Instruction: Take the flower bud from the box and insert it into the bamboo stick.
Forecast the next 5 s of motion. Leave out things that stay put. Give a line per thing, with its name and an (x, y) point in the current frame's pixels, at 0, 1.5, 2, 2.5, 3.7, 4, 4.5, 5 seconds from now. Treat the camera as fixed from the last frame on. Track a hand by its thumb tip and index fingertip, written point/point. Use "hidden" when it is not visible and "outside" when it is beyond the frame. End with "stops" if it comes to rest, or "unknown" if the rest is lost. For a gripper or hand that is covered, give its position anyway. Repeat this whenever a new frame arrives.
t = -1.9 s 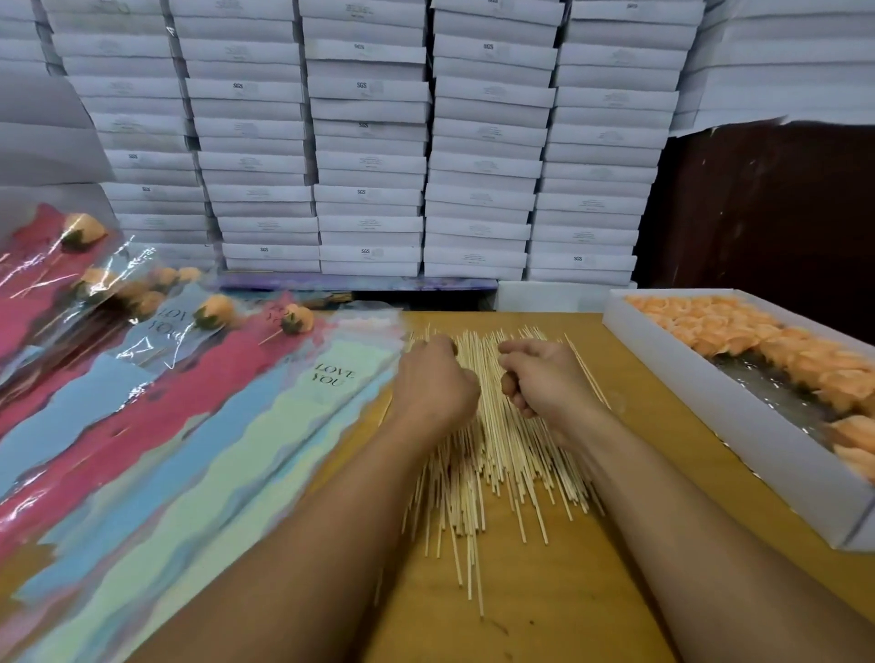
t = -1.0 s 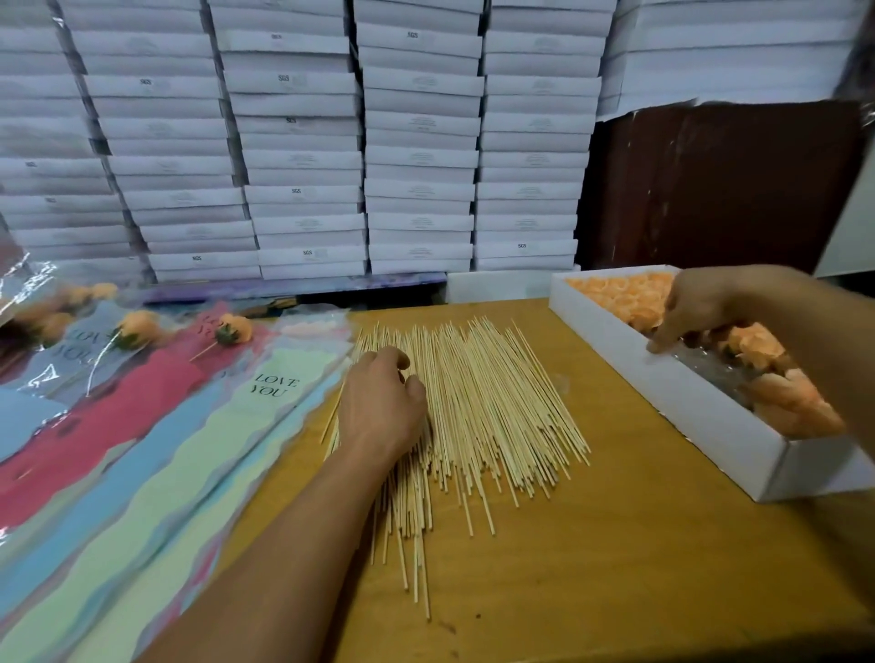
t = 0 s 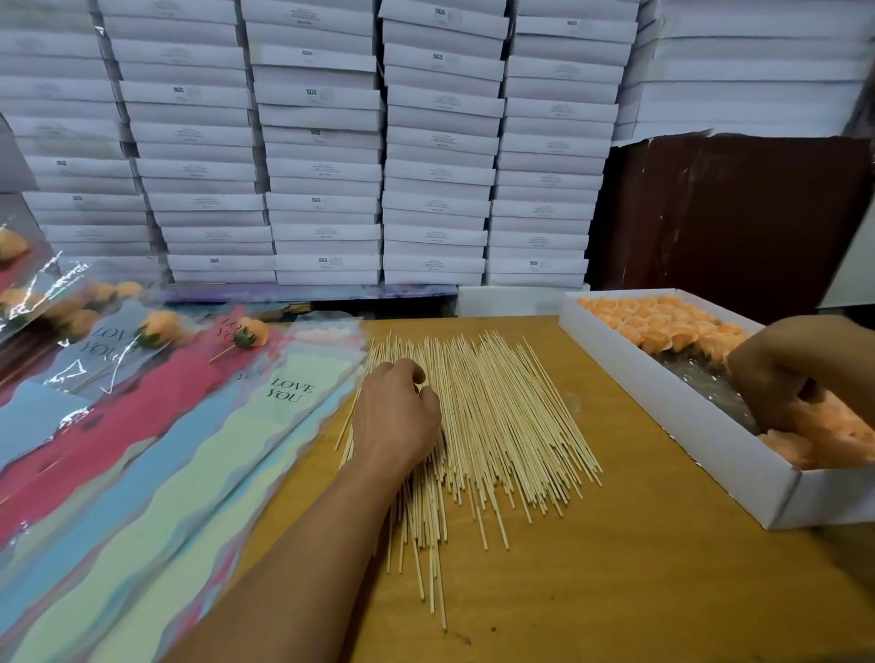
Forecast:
orange flower bud: hidden (406, 357) (407, 357) (399, 350) (364, 339) stops
thin bamboo stick: hidden hidden hidden (488, 442) (500, 490) stops

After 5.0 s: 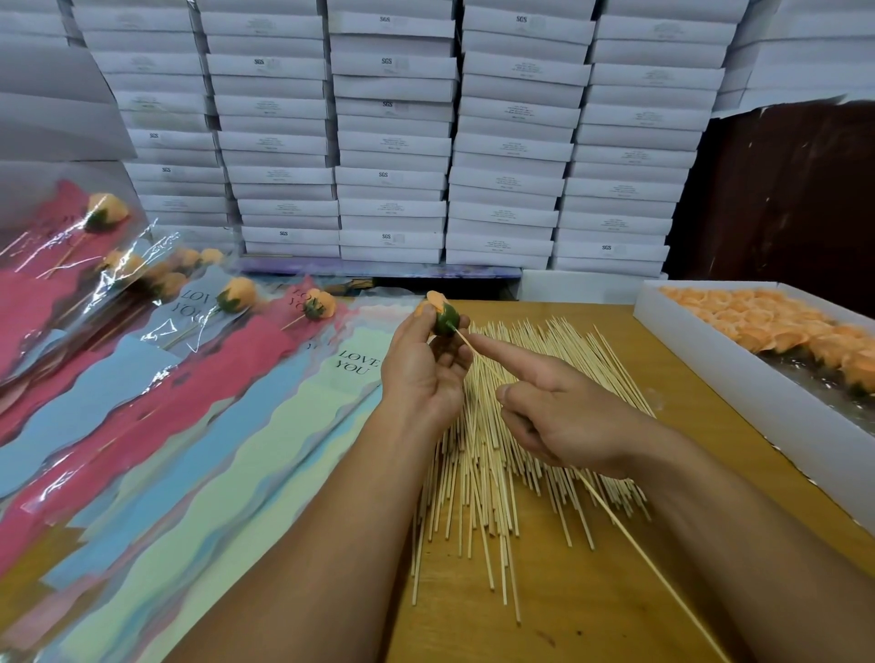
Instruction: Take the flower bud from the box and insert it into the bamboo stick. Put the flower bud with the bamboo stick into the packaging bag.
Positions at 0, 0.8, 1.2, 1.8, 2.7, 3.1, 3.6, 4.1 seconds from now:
orange flower bud: (442, 313) (462, 326) (489, 322) (492, 326) (545, 303) (540, 292) (534, 300) (528, 313)
thin bamboo stick: (588, 487) (594, 499) (616, 482) (616, 489) (609, 488) (616, 480) (611, 485) (611, 493)
pale green LOVE YOU packaging bag: (269, 458) (269, 458) (269, 458) (298, 441) (411, 551) (532, 570) (522, 565) (518, 571)
left hand: (435, 310)/(444, 309) (463, 328)/(459, 329) (468, 308)/(442, 310) (378, 375)/(362, 362) (480, 391)/(477, 391) (501, 332)/(437, 308) (481, 373)/(469, 337) (469, 370)/(471, 361)
right hand: (502, 388)/(463, 319) (494, 372)/(482, 384) (524, 364)/(504, 378) (525, 366)/(507, 381) (515, 335)/(521, 357) (519, 378)/(521, 352) (508, 398)/(511, 374) (505, 407)/(510, 385)

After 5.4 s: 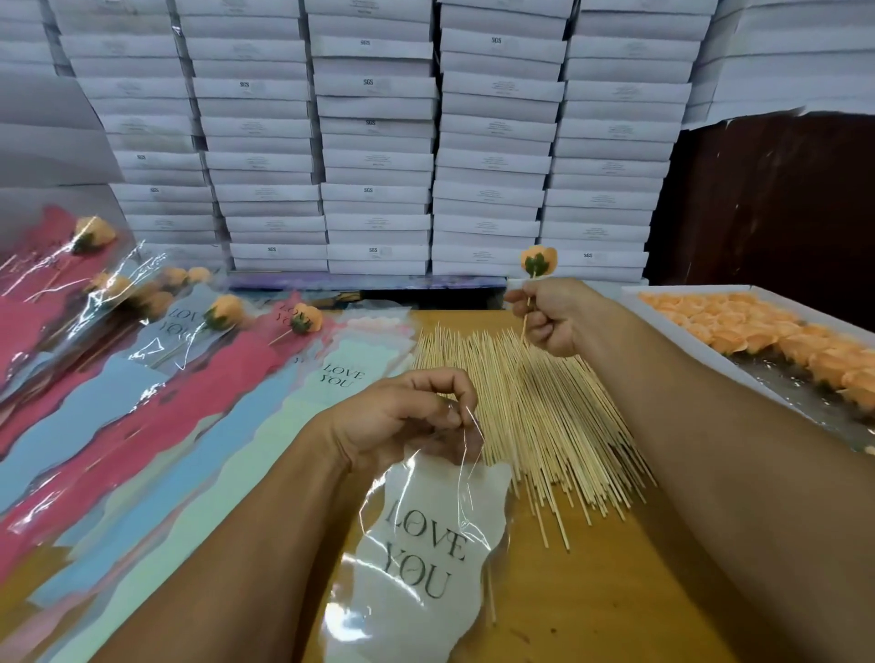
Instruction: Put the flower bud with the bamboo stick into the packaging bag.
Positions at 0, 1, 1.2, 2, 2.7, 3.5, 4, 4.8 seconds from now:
orange flower bud: (539, 261) (463, 282) (462, 291) (489, 344) (484, 367) (471, 412) (505, 377) (496, 319)
thin bamboo stick: (510, 437) (474, 440) (466, 446) (477, 501) (501, 522) (511, 548) (505, 509) (463, 449)
pale green LOVE YOU packaging bag: (399, 622) (525, 582) (500, 582) (492, 620) (521, 593) (526, 577) (498, 545) (437, 493)
left hand: (458, 428)/(467, 415) (454, 380)/(458, 371) (458, 381)/(464, 372) (474, 405)/(481, 401) (467, 372)/(467, 373) (461, 365)/(465, 364) (493, 383)/(486, 401) (464, 428)/(470, 407)
right hand: (527, 297)/(509, 301) (452, 343)/(438, 360) (454, 348)/(447, 374) (493, 333)/(481, 333) (485, 328)/(468, 358) (455, 376)/(456, 398) (493, 354)/(495, 354) (550, 297)/(540, 317)

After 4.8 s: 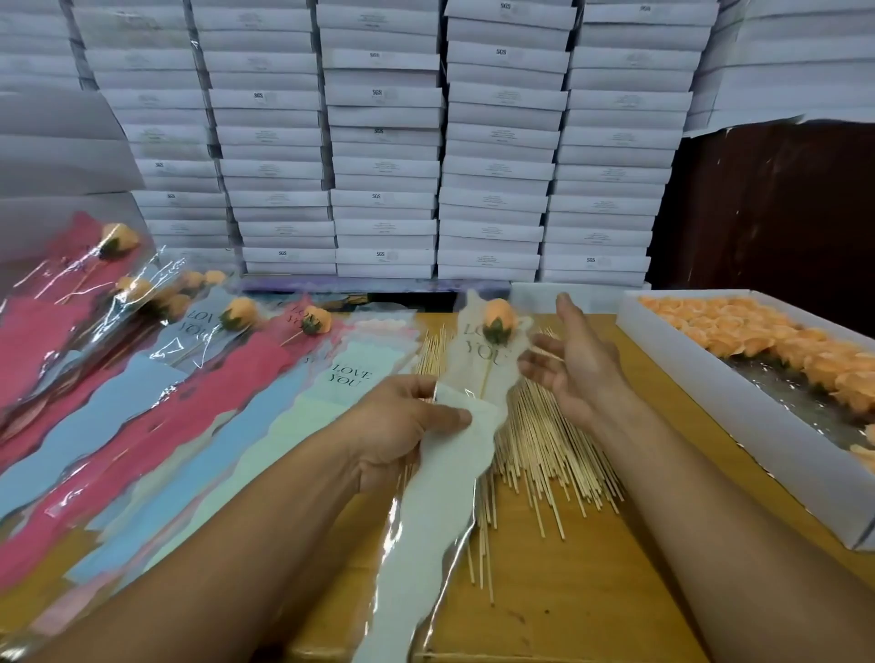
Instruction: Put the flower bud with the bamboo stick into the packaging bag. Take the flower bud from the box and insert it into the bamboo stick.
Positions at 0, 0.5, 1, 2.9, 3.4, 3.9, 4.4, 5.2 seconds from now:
orange flower bud: (498, 321) (457, 300) (508, 282) (97, 229) (99, 227) (107, 228) (115, 227) (115, 227)
thin bamboo stick: (465, 444) (444, 429) (467, 404) hidden hidden hidden hidden hidden
pale green LOVE YOU packaging bag: (440, 485) (433, 477) (441, 459) (4, 359) (10, 344) (14, 327) (74, 282) (74, 282)
left hand: (466, 424)/(472, 404) (454, 382)/(453, 365) (455, 434)/(443, 441) (14, 392)/(27, 371) (61, 353)/outside (103, 345)/(14, 365) (371, 313)/(367, 305) (487, 371)/(467, 369)
right hand: (549, 301)/(541, 320) (456, 384)/(449, 392) (481, 358)/(474, 361) (491, 348)/(475, 361) (504, 341)/(489, 351) (516, 335)/(505, 340) (534, 339)/(523, 342) (526, 346)/(524, 344)

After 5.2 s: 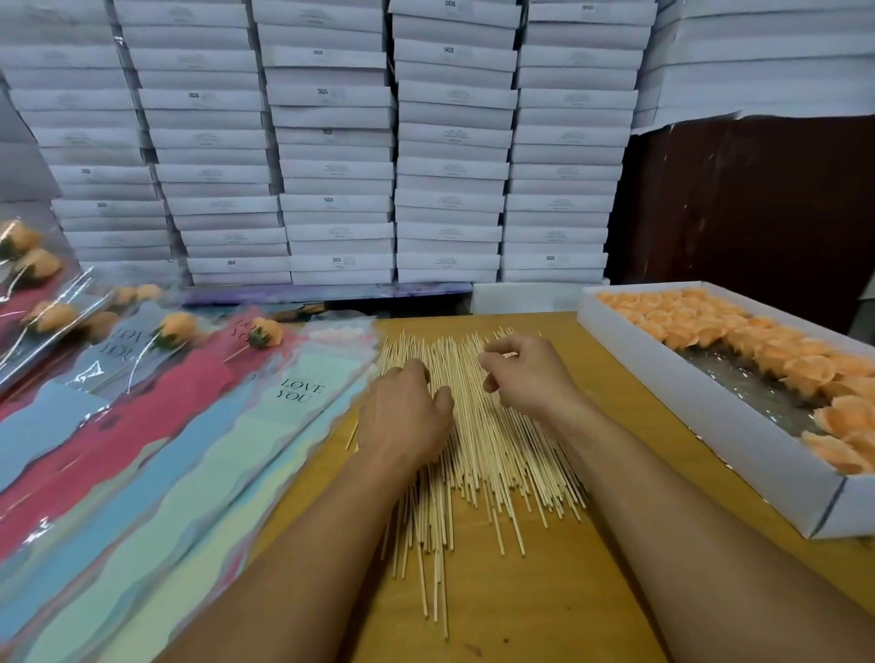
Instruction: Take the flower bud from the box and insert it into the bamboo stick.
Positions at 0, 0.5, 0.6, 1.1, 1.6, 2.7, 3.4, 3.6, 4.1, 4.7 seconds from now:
orange flower bud: hidden hidden hidden hidden hidden (512, 382) (509, 390) (508, 395) (483, 386) (375, 347)
left hand: (443, 378)/(423, 376) (442, 379)/(420, 378) (443, 378)/(421, 376) (438, 379)/(418, 377) (431, 386)/(415, 386) (409, 401)/(399, 413) (406, 370)/(403, 389) (407, 371)/(404, 389) (475, 416)/(497, 362) (369, 332)/(359, 327)
right hand: (483, 349)/(481, 347) (718, 359)/(743, 354) (748, 393)/(777, 385) (838, 427)/(826, 388) (788, 384)/(815, 374) (495, 365)/(477, 369) (495, 371)/(482, 365) (490, 379)/(479, 377) (454, 385)/(459, 420) (428, 383)/(455, 381)

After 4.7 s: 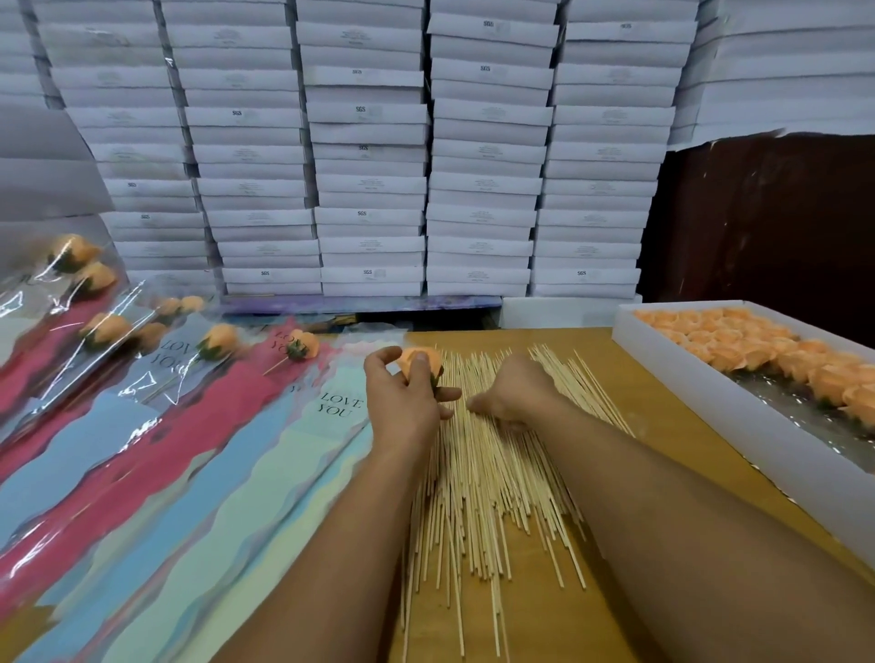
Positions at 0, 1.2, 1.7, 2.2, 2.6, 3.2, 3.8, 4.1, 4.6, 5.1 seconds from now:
orange flower bud: (420, 365) (445, 358) (444, 355) (447, 353) (448, 353) (452, 358) (452, 375) (487, 356) (494, 352) (511, 347)
thin bamboo stick: hidden (576, 549) (572, 555) (571, 550) (572, 548) (579, 551) (583, 562) (602, 541) (597, 540) (611, 540)
pale green LOVE YOU packaging bag: (249, 500) (249, 500) (249, 500) (249, 500) (249, 500) (249, 500) (249, 500) (249, 500) (291, 493) (303, 543)
left hand: (415, 350)/(404, 344) (437, 341)/(450, 344) (434, 338)/(444, 341) (440, 337)/(443, 337) (442, 337)/(446, 339) (451, 340)/(450, 340) (451, 356)/(451, 354) (450, 376)/(443, 373) (354, 410)/(338, 405) (364, 413)/(364, 416)
right hand: (467, 401)/(496, 400) (506, 427)/(468, 405) (477, 420)/(448, 367) (480, 417)/(456, 360) (480, 418)/(457, 363) (482, 417)/(465, 369) (482, 423)/(463, 404) (511, 408)/(493, 422) (516, 404)/(496, 416) (522, 386)/(516, 413)

